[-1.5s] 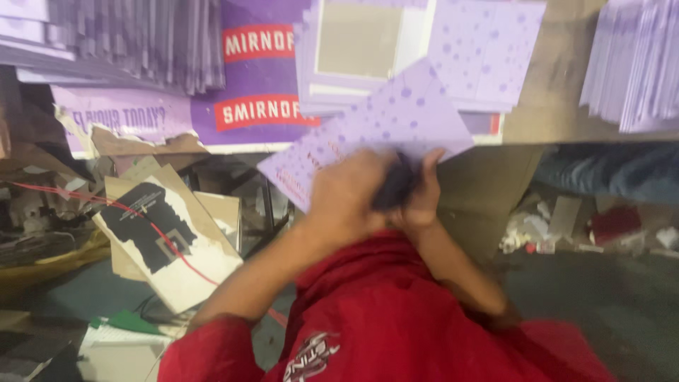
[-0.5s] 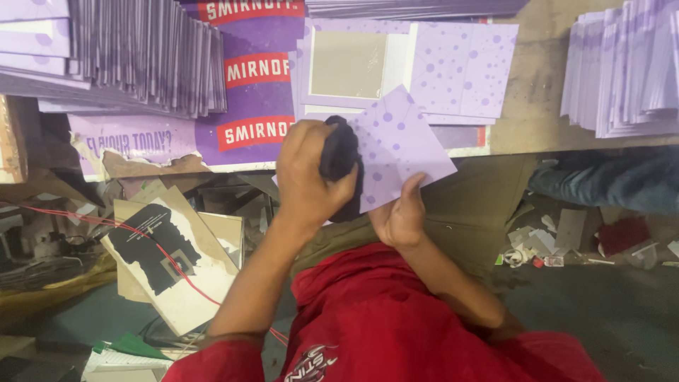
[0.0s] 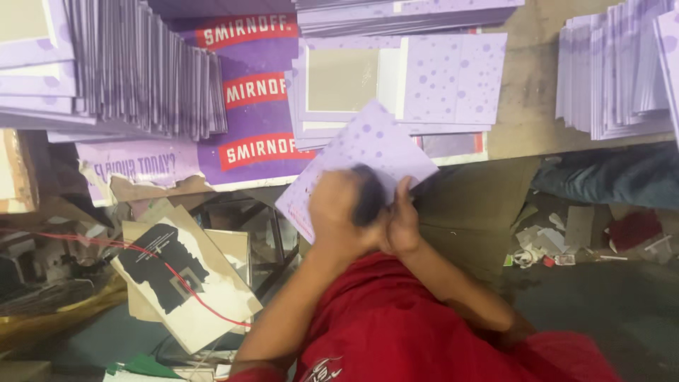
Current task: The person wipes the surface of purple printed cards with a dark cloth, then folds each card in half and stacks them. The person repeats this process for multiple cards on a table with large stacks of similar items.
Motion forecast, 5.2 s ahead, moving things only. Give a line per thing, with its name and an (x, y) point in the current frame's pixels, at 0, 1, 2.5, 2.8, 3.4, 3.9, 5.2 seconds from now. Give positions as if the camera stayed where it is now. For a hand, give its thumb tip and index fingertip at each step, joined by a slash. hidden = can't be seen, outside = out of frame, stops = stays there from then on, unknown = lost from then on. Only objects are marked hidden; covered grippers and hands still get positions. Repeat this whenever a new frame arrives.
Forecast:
black cloth: (367, 195) (324, 179) (212, 132) (212, 132) (212, 132) (212, 132) (405, 200)
purple dotted card with white panel: (359, 170) (372, 176) (434, 231) (364, 218) (355, 173) (363, 157) (365, 204)
left hand: (386, 200)/(367, 169) (350, 201)/(330, 153) (337, 217)/(347, 206) (350, 234)/(361, 222) (280, 151)/(282, 133) (273, 168)/(290, 128) (414, 191)/(420, 175)
right hand: (409, 177)/(370, 167) (421, 182)/(380, 152) (572, 220)/(490, 128) (542, 239)/(429, 183) (456, 222)/(441, 184) (448, 197)/(440, 160) (413, 196)/(409, 197)

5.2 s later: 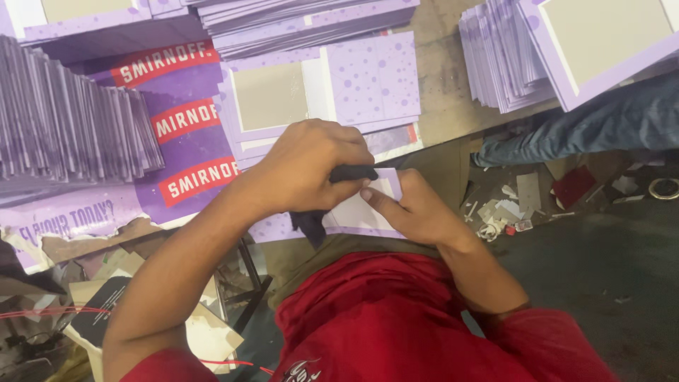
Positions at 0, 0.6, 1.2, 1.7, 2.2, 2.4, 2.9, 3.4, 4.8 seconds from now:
black cloth: (329, 193) (310, 177) (312, 205) (337, 211) (294, 231) (298, 231) (323, 217) (303, 238) (175, 273)
purple dotted card with white panel: (324, 207) (316, 209) (325, 223) (292, 275) (311, 248) (318, 247) (329, 234) (331, 254) (349, 229)
left hand: (361, 186)/(364, 170) (348, 150)/(346, 142) (347, 200)/(341, 194) (387, 188)/(365, 183) (333, 218)/(333, 202) (337, 217)/(328, 206) (348, 206)/(337, 203) (324, 238)/(317, 231) (69, 270)/(96, 276)
right hand: (367, 192)/(364, 193) (359, 197)/(349, 192) (362, 209)/(359, 209) (326, 254)/(330, 246) (350, 223)/(342, 220) (349, 228)/(353, 227) (350, 224)/(347, 221) (358, 235)/(349, 232) (386, 208)/(376, 198)

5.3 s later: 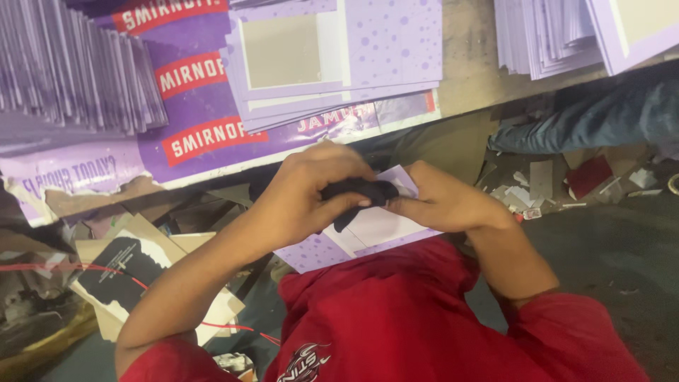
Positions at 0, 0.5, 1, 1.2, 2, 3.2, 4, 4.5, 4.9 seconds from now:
black cloth: (355, 196) (376, 176) (338, 206) (344, 198) (357, 190) (291, 189) (150, 37) stops
purple dotted card with white panel: (350, 225) (348, 212) (352, 229) (339, 228) (347, 231) outside (323, 99) (316, 107) (343, 96)
left hand: (359, 201)/(368, 173) (373, 182)/(374, 165) (350, 211)/(354, 193) (359, 194)/(355, 184) (364, 199)/(360, 183) (308, 215)/(290, 170) (306, 65)/(307, 16) (364, 66)/(347, 23) (340, 80)/(336, 50)
right hand: (385, 208)/(373, 199) (380, 199)/(371, 185) (378, 217)/(381, 217) (372, 212)/(372, 207) (377, 216)/(376, 212) outside (384, 197)/(368, 137) (383, 76)/(384, 47) (429, 63)/(418, 29)

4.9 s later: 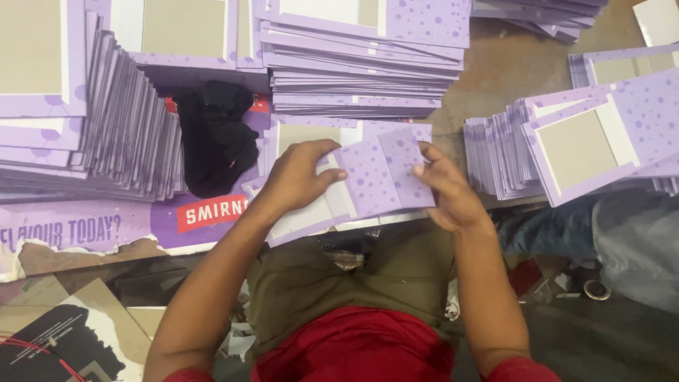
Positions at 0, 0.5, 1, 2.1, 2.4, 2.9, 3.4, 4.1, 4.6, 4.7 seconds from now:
purple dotted card with white panel: (342, 186) (320, 194) outside (368, 29) (368, 29) (368, 29) (368, 29) hidden hidden hidden
purple dotted card with grey panel: (350, 134) (350, 134) (350, 134) (359, 168) (343, 172) (348, 171) (356, 171) (355, 174) (353, 185) (356, 180)
left hand: (344, 175)/(341, 151) (344, 169)/(335, 141) (332, 5)/outside (363, 201)/(351, 163) (359, 202)/(356, 163) (314, 178)/(280, 151) (263, 145)/(232, 113) (357, 185)/(337, 160) (342, 199)/(333, 201) (315, 180)/(309, 193)
right hand: (416, 173)/(404, 146) (363, 202)/(366, 163) (492, 26)/(509, 7) (404, 167)/(420, 150) (348, 210)/(363, 162) (408, 178)/(416, 166) (408, 175)/(423, 161) (392, 172)/(394, 160) (396, 172)/(404, 157) (403, 167)/(438, 147)

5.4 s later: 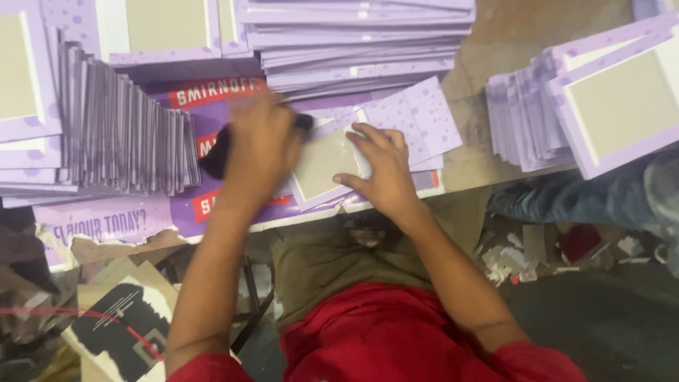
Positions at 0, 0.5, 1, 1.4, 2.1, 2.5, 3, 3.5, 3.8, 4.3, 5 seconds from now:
black cloth: (239, 143) (262, 150) (267, 153) (268, 149) (268, 170) (230, 146) (216, 136) stops
purple dotted card with grey panel: (369, 143) (376, 137) (383, 134) (381, 136) (377, 144) (372, 142) (366, 144) (363, 142) (360, 145) (356, 148) (356, 150)
left hand: (297, 138)/(292, 125) (338, 174)/(344, 156) (342, 164)/(345, 160) (347, 150)/(348, 150) (339, 191)/(343, 191) (264, 110)/(260, 96) (320, 157)/(305, 128) stops
right hand: (337, 181)/(350, 136) (342, 179)/(357, 132) (348, 179)/(360, 128) (347, 184)/(360, 132) (343, 210)/(355, 139) (340, 214)/(340, 146) (342, 210)/(331, 170) (342, 206)/(332, 162) (347, 201)/(337, 151) (321, 231)/(322, 181) (319, 238)/(322, 215)

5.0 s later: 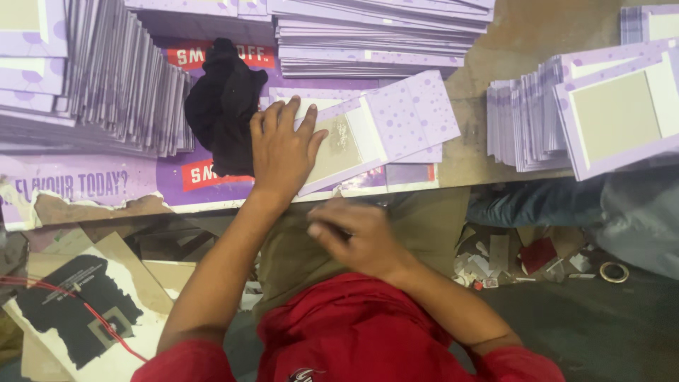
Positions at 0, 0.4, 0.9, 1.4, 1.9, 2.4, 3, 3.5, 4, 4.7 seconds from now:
purple dotted card with grey panel: (367, 132) (363, 127) (391, 107) outside outside stops
purple dotted card with white panel: (329, 103) (329, 103) (329, 103) (329, 103) (366, 117) (367, 121) (366, 123) (344, 115) (372, 112) (390, 156)
left hand: (323, 137)/(311, 109) (328, 132)/(308, 97) (281, 118)/(258, 81) outside (362, 169)/(363, 87) (405, 177)/(410, 109) (397, 149)/(366, 100) (377, 143)/(365, 108) (347, 124)/(315, 85) (311, 179)/(309, 175)
right hand: (323, 217)/(326, 195) (402, 136)/(444, 101) (462, 123)/(467, 110) outside (423, 123)/(450, 110) (426, 124)/(442, 118) (434, 128)/(434, 113) (325, 173)/(333, 121) (443, 127)/(436, 112) (495, 135)/(480, 102)

